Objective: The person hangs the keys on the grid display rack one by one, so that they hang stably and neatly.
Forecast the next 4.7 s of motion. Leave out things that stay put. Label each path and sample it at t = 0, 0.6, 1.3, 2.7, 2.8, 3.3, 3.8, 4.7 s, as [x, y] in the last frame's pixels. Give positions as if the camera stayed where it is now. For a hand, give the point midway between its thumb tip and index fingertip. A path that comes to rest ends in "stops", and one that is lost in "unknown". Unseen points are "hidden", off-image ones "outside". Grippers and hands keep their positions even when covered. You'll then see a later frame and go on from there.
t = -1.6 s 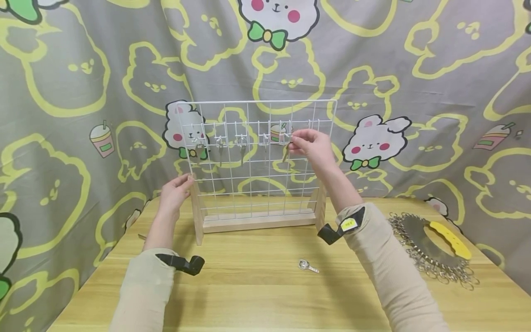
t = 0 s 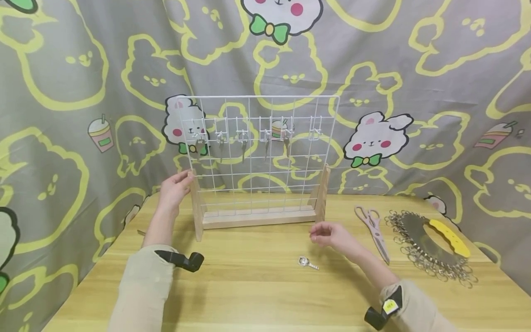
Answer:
silver round-headed key: [308, 263] [307, 262] [305, 261] [322, 217] [324, 211] [333, 186] [331, 167] [325, 140]
right hand: [312, 238] [307, 261] [307, 264] [325, 213] [326, 207] [333, 179] [332, 160] [327, 134]

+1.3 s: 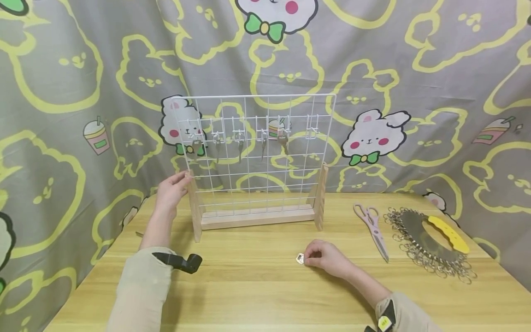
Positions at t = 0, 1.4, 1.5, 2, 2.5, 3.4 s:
silver round-headed key: [304, 260] [320, 216] [322, 210] [330, 185] [328, 166] [321, 139]
right hand: [305, 264] [323, 212] [324, 206] [331, 178] [329, 159] [324, 132]

